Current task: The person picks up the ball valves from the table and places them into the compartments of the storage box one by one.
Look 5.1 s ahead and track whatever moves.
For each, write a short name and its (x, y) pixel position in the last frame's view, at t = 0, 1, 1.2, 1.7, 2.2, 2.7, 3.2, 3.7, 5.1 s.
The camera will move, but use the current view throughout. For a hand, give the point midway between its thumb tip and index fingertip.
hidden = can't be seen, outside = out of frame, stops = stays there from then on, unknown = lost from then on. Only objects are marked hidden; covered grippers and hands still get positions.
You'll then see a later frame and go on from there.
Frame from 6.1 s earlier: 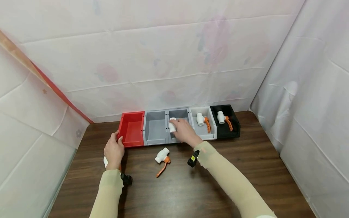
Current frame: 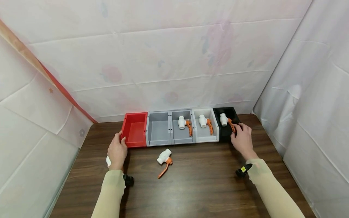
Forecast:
left hand: (117, 135) (117, 135) (117, 135) (117, 135) (117, 136) (117, 135) (116, 139) (125, 145) (162, 158)
right hand: (230, 129) (238, 129) stops

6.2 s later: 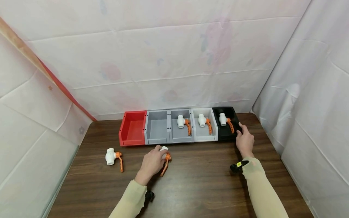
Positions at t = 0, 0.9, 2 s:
white ball valve with orange handle: (163, 156) (160, 141) (157, 125)
left hand: (161, 158) (158, 141) (154, 124)

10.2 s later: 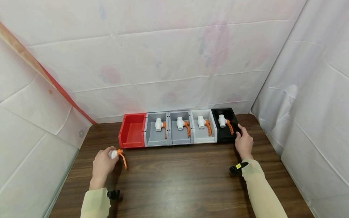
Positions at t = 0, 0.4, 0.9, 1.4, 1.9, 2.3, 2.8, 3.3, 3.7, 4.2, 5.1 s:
white ball valve with orange handle: (116, 155) (119, 148) (123, 142) (126, 137) (128, 132) (130, 128) (132, 125) (135, 124) (137, 125) stops
left hand: (111, 154) (114, 148) (118, 141) (120, 137) (122, 131) (125, 127) (128, 124) (131, 124) stops

